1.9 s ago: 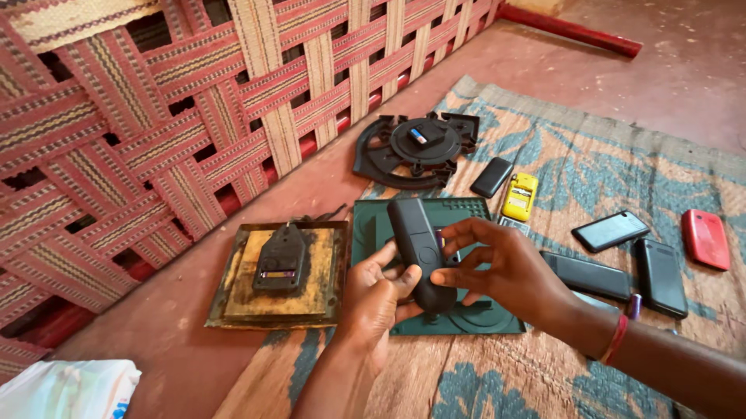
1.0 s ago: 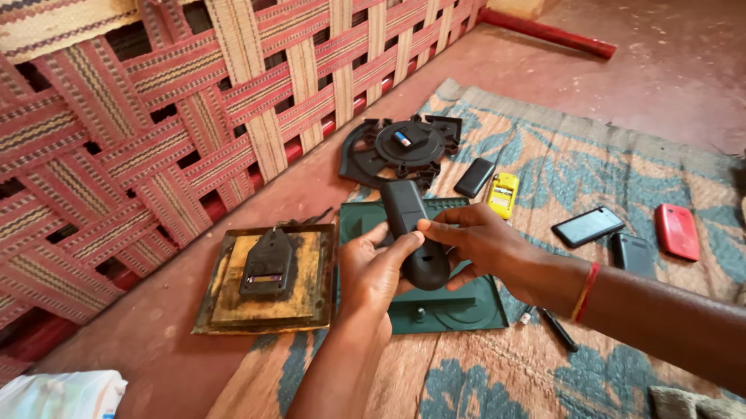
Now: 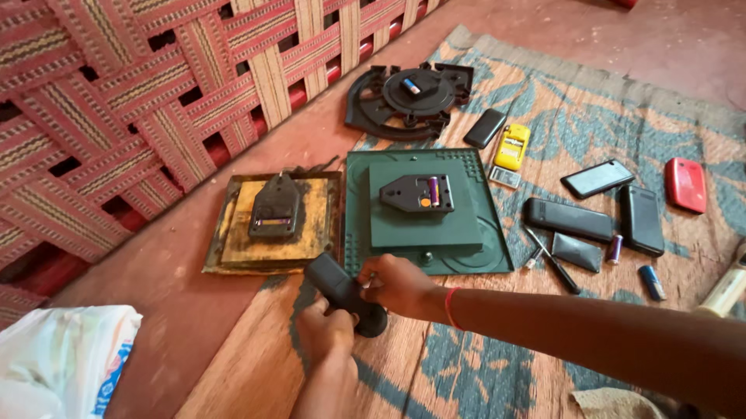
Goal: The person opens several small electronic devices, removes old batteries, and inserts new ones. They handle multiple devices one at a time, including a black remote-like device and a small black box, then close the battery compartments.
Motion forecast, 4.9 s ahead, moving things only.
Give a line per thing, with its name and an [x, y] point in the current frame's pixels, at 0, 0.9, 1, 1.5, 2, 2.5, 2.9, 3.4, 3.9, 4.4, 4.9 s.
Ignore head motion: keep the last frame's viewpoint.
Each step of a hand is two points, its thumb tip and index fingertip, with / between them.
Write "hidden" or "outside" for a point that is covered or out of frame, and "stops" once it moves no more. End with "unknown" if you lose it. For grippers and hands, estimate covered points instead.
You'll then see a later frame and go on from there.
black remote control: [346, 294] [358, 312] stops
black mobile phone: [642, 219] [642, 219] [642, 219] [642, 219] [642, 219] [642, 219] [642, 219] [640, 237] [601, 152] [536, 16] [473, 17]
slim glossy black phone: [598, 178] [598, 178] [598, 178] [598, 178] [598, 178] [590, 189] [566, 182] [571, 187] stops
left hand: [348, 317]/[350, 302] [463, 222]/[435, 167] [478, 198]/[475, 115] [493, 149]/[544, 76] [516, 183]/[545, 135] [507, 201]/[531, 153] [521, 201]/[538, 157] [575, 205]/[539, 178] [550, 108]/[561, 144] [455, 42]/[493, 37] [408, 59]/[440, 48]
right hand: [363, 296]/[364, 283] [494, 220]/[461, 196] [523, 183]/[497, 172] [590, 134]/[563, 118] [616, 175]/[596, 159] [601, 202]/[587, 170] [575, 194]/[574, 168] [616, 217]/[645, 196] [564, 124]/[563, 94] [515, 92]/[505, 12] [433, 94]/[448, 29]

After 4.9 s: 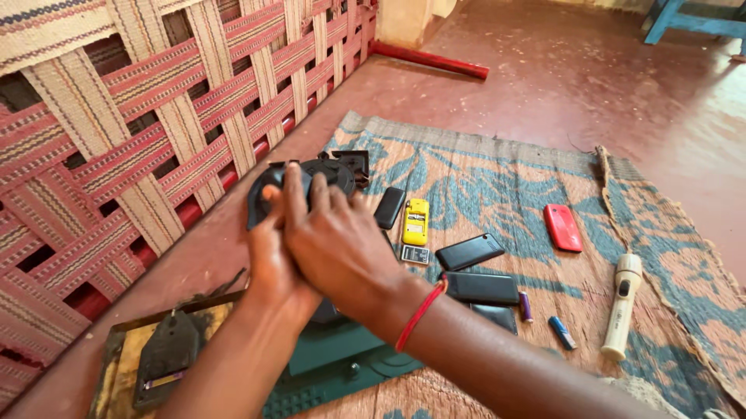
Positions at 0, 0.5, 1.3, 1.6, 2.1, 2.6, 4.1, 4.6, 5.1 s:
black mobile phone: [291, 192] [296, 234] [304, 291] [292, 286] [281, 276] [231, 270] [354, 282] [356, 311] [355, 336]
left hand: [277, 188]/[306, 172] [312, 253]/[327, 239] [273, 246]/[307, 263] [268, 245]/[301, 257] [276, 259]/[316, 261] [231, 266]/[267, 251] [311, 246]/[330, 245] [282, 230]/[356, 225] [295, 246]/[343, 240]
right hand: [303, 223]/[301, 166] [311, 273]/[315, 216] [342, 320]/[319, 286] [326, 334]/[317, 268] [296, 310]/[302, 252] [260, 289]/[265, 234] [334, 260]/[341, 191] [329, 275]/[324, 228] [323, 283]/[322, 249]

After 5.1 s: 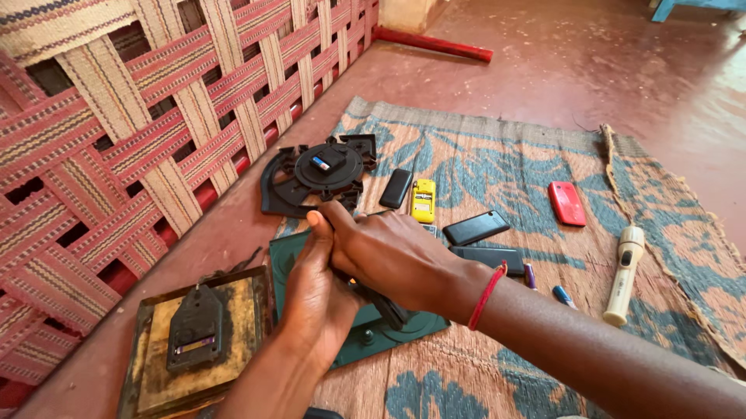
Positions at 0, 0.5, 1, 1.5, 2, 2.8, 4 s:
black mobile phone: [371, 291] [349, 308] [278, 377] [147, 408] [133, 375] [199, 360] [219, 380]
left hand: [310, 217]/[353, 214] [295, 236]/[322, 224] [183, 293]/[239, 284] [28, 386]/[154, 349] [52, 354]/[152, 304] [137, 324]/[206, 329] [143, 345]/[216, 337]
right hand: [337, 252]/[335, 221] [320, 269]/[316, 218] [223, 332]/[225, 291] outside/[116, 377] outside/[75, 375] outside/[180, 365] [181, 400]/[211, 373]

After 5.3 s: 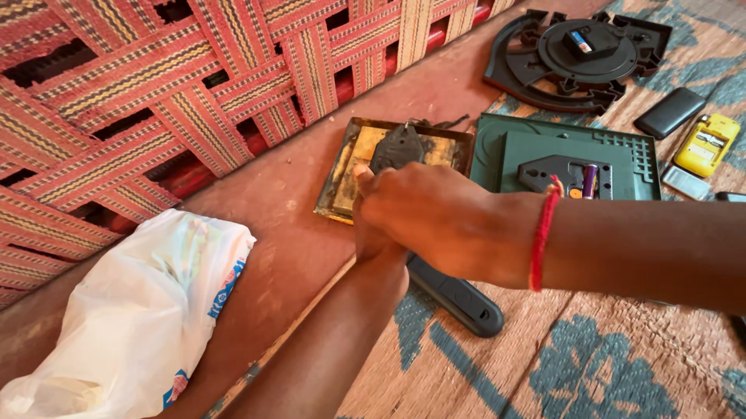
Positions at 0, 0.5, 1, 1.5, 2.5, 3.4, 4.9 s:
black mobile phone: hidden [375, 171] [377, 193] [388, 206] [467, 230] [532, 197] [496, 173]
black phone back cover: hidden hidden [379, 172] [399, 187] [550, 121] [641, 139] [641, 139]
phone battery with torn label: hidden hidden hidden hidden [465, 225] [531, 185] [500, 183]
left hand: [381, 159]/[420, 179] [377, 168]/[412, 189] [314, 140]/[369, 159] [345, 150]/[385, 163] [435, 163]/[491, 192] [490, 132]/[529, 147] [467, 103]/[517, 113]
right hand: [433, 234]/[404, 214] [429, 239]/[382, 185] [445, 223]/[432, 194] [453, 261]/[453, 243] [599, 131]/[582, 142] [529, 165]/[542, 142] [476, 181]/[523, 145]

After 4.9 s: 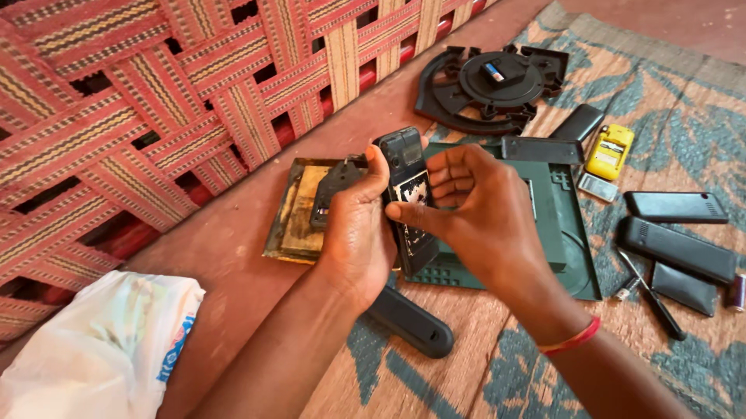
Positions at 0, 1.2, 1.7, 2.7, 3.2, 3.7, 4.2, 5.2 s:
black mobile phone: [409, 204] [449, 286] [476, 296] [473, 310] [517, 281] [528, 274] [508, 273] [502, 278]
phone battery with torn label: [414, 212] [446, 286] [472, 313] [468, 314] [517, 278] [526, 270] [508, 281] [502, 285]
black-handled screwdriver: [653, 297] [653, 297] [653, 297] [653, 297] [653, 297] [651, 267] [631, 317] [546, 245]
left hand: [371, 144]/[420, 148] [422, 204]/[437, 231] [488, 252]/[489, 226] [469, 268]/[473, 286] [514, 266]/[510, 265] [512, 258]/[520, 268] [481, 230]/[517, 246] [485, 226]/[524, 248]
right hand: [391, 214]/[431, 174] [466, 187]/[426, 222] [522, 204]/[444, 228] [455, 208]/[436, 260] [597, 253]/[616, 253] [623, 233]/[611, 226] [579, 292]/[572, 293] [541, 245]/[544, 245]

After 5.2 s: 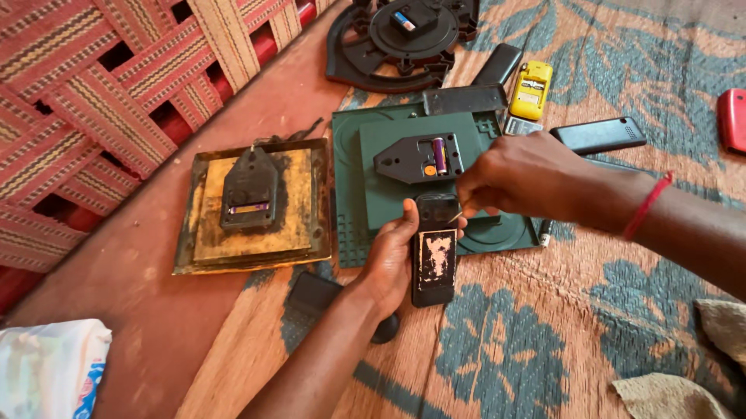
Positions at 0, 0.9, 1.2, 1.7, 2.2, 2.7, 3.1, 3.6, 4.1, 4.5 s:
black mobile phone: [435, 250] [437, 258] [431, 252] [441, 252] [444, 252] [446, 250] [447, 243] [470, 175] [498, 130] [463, 184]
phone battery with torn label: [436, 257] [438, 258] [436, 258] [446, 262] [448, 259] [452, 259] [452, 250] [476, 175] [558, 90] [541, 188]
black-handled screwdriver: [469, 209] hidden hidden [468, 216] [486, 228] [493, 217] [504, 209] [740, 152] outside hidden
left hand: [408, 199]/[452, 214] [407, 210]/[434, 214] [394, 209]/[433, 213] [396, 208]/[429, 211] [400, 206]/[432, 208] [404, 195]/[453, 200] [422, 208]/[441, 201] [435, 120]/[463, 122] [499, 74]/[515, 72] [472, 169]/[480, 153]
right hand: [467, 208]/[471, 208] [451, 210]/[444, 202] [462, 213]/[467, 212] [424, 238]/[455, 208] [431, 250]/[478, 247] [438, 242]/[500, 237] [445, 219]/[482, 233] [461, 132]/[496, 156] [545, 37]/[567, 77] [517, 168]/[546, 166]

